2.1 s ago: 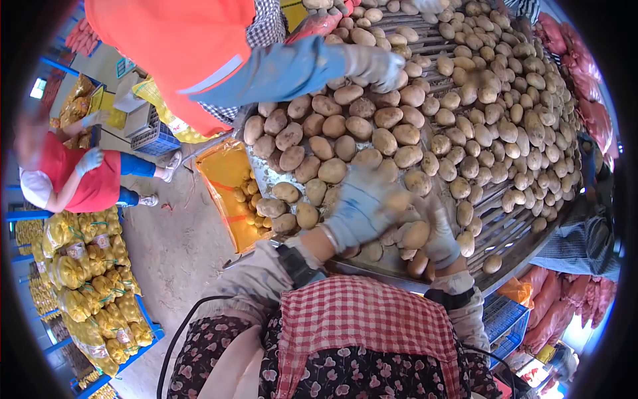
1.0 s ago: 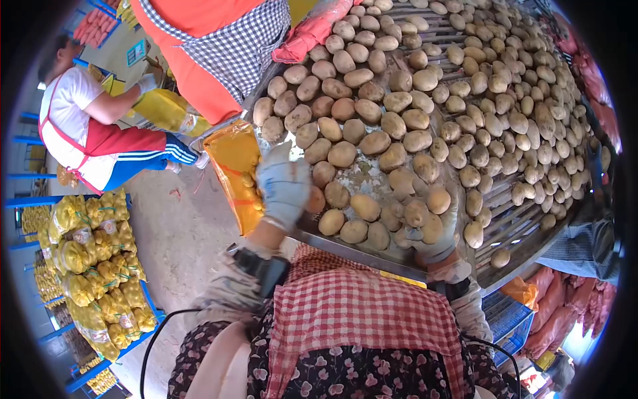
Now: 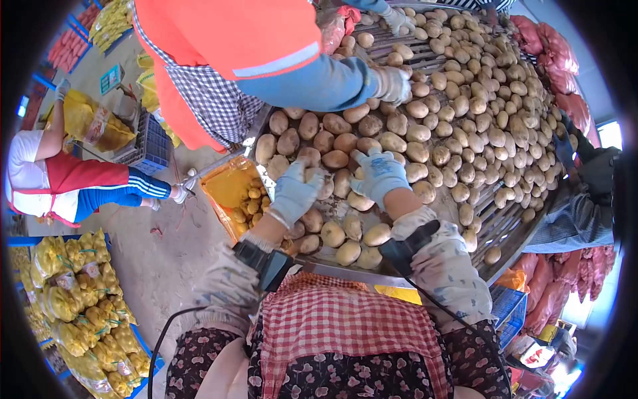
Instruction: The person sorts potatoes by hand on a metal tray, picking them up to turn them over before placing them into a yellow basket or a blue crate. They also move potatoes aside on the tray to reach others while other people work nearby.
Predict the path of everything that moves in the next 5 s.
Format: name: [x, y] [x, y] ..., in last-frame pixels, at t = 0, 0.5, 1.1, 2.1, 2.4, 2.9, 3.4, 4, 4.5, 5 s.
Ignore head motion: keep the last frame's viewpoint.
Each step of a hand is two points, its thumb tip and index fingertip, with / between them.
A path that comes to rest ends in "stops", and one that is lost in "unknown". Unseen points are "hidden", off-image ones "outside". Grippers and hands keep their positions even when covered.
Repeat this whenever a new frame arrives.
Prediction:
handful of potatoes: hidden hidden [434, 254] [466, 393] [428, 371] hidden hidden hidden hidden hidden
pale potato: [313, 178] [291, 172] [431, 226] hidden hidden hidden hidden hidden hidden hidden
left hand: [320, 174]/[311, 157] [280, 156]/[294, 160] [429, 235]/[431, 207] [466, 324]/[476, 305] [462, 318]/[471, 304] [439, 306]/[442, 300] [368, 232]/[373, 192] [385, 188]/[390, 170] [430, 91]/[427, 79] [424, 85]/[423, 80]
right hand: [353, 176]/[359, 152] [353, 185]/[351, 159] [451, 231]/[427, 221] outside/[471, 391] [441, 378]/[442, 368] [458, 374]/[455, 370] [458, 331]/[464, 325] [452, 239]/[470, 226] [468, 215]/[484, 208] [489, 232]/[492, 224]

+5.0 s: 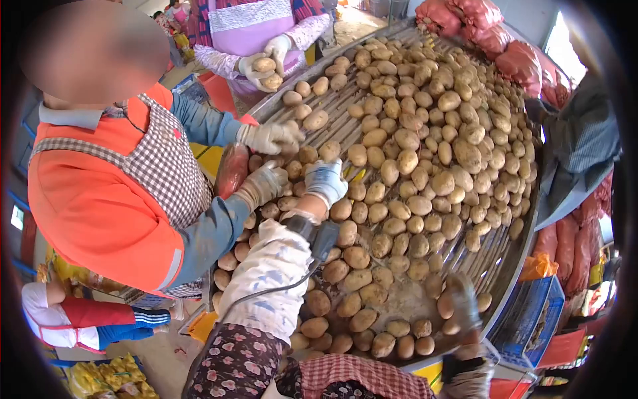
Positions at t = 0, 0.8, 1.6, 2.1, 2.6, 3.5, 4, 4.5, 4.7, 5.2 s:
handful of potatoes: [446, 304] [426, 338] [431, 295] [451, 306] [441, 326] [474, 367] [484, 379] hidden hidden hidden
left hand: [336, 176]/[334, 169] [381, 247]/[383, 222] [419, 252]/[429, 224] [387, 199]/[382, 179] [399, 274]/[417, 268] [359, 315]/[363, 290] [345, 344]/[346, 324] [346, 348]/[346, 327] [348, 348]/[350, 324] [312, 353]/[294, 334]
right hand: [465, 288]/[468, 276] [439, 318]/[440, 308] [443, 287]/[421, 282] [461, 312]/[452, 284] [462, 317]/[436, 311] [492, 380]/[475, 372] [496, 381]/[488, 371] [521, 395]/[519, 387] [511, 366]/[513, 357] [436, 329]/[450, 308]

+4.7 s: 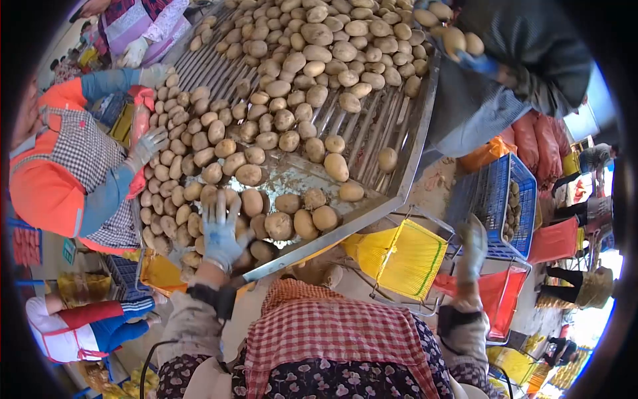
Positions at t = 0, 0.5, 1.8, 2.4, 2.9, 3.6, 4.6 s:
handful of potatoes: hidden hidden hidden hidden hidden [308, 186] [322, 151]
left hand: [249, 227]/[235, 196] [216, 239]/[191, 218] [186, 273]/[182, 265] [206, 247]/[194, 230] [189, 224]/[178, 205] [217, 102]/[211, 98] [234, 139]/[227, 119]
right hand: [470, 227]/[469, 218] [324, 180]/[326, 152] [252, 227]/[246, 212] [261, 220]/[256, 209] [293, 185]/[289, 180] [315, 176]/[316, 175] [316, 149]/[325, 145]

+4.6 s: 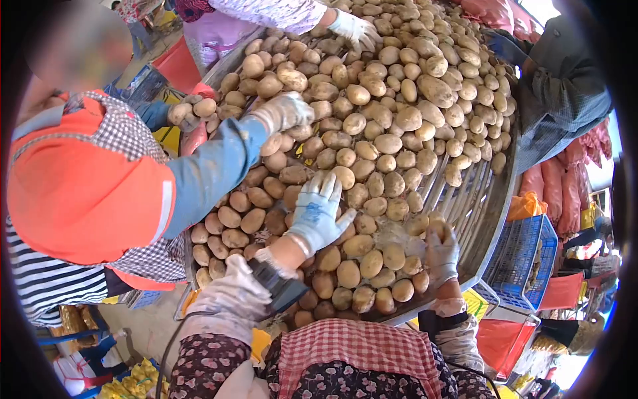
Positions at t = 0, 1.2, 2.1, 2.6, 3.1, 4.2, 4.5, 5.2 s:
handful of potatoes: [429, 229] [433, 205] [442, 236] [435, 269] [535, 296] [474, 354] [512, 360] hidden
pair of potatoes: hidden hidden hidden [373, 235] [434, 279] hidden hidden hidden
left hand: [344, 200]/[335, 171] [349, 167]/[343, 152] [383, 173]/[390, 160] [362, 212]/[387, 219] [433, 252]/[448, 273] [503, 342]/[505, 330] [481, 338]/[478, 345] [316, 220]/[293, 196]
right hand: [427, 229]/[430, 221] [423, 202]/[430, 193] [473, 224]/[447, 207] [465, 247]/[432, 246] [546, 295]/[539, 283] [494, 339]/[476, 336] [524, 360]/[519, 351] [452, 289]/[455, 270]

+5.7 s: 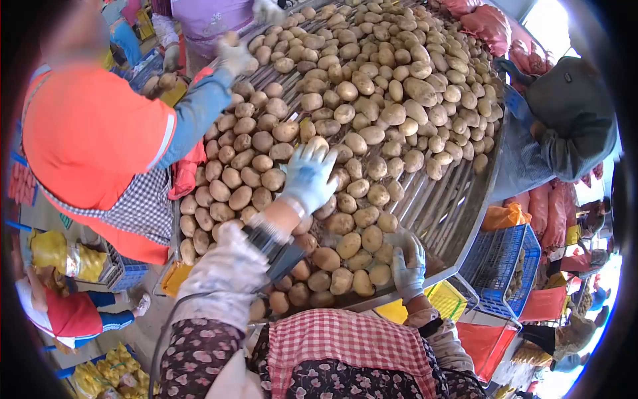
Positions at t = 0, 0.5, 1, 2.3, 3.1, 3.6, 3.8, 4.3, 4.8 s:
handful of potatoes: hidden [397, 207] [388, 217] [399, 232] [402, 234] [420, 278] [439, 315] [471, 344] [528, 304]
brown potato: hidden hidden hidden hidden hidden [333, 235] [334, 235] [455, 306] hidden
left hand: [337, 177]/[335, 155] [368, 170]/[364, 146] [368, 183]/[374, 158] [296, 170]/[284, 164] [295, 161]/[280, 142] [335, 243]/[337, 216] [337, 241]/[338, 217] [458, 319]/[459, 298] [414, 291]/[425, 268]
right hand: [396, 252]/[406, 234] [415, 195]/[393, 188] [403, 199]/[378, 192] [416, 211]/[397, 213] [418, 217]/[399, 213] [437, 266]/[414, 264] [457, 303]/[436, 304] [496, 328]/[476, 317] [533, 316]/[523, 308]

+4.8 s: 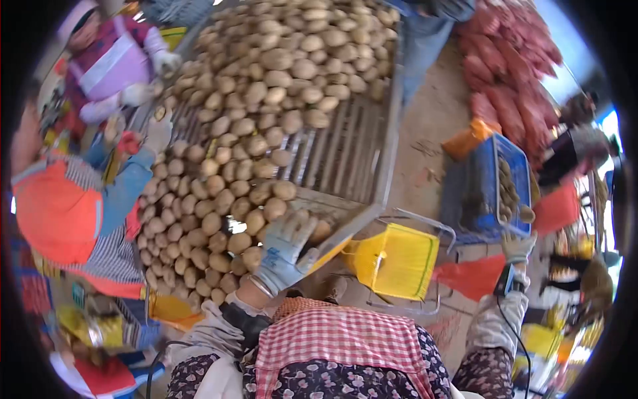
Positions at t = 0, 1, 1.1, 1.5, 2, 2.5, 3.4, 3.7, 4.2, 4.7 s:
handful of potatoes: hidden hidden hidden hidden [255, 202] [283, 217] [317, 230] [412, 253] [461, 293] [478, 275]
left hand: [315, 249]/[313, 220] [196, 194]/[178, 173] [215, 181]/[198, 160] [219, 198]/[208, 184] [209, 200]/[200, 180] [205, 221]/[192, 204] [240, 239]/[219, 210] [231, 223]/[211, 200] [251, 225]/[232, 204] [257, 229]/[240, 206]
right hand: [535, 228]/[519, 222] [267, 155]/[267, 141] [258, 157]/[262, 143] [266, 187]/[268, 171] [260, 182]/[250, 182] [289, 189]/[268, 200] [324, 220]/[304, 219] [437, 236]/[412, 232] [487, 287]/[470, 280] [494, 262]/[487, 255]

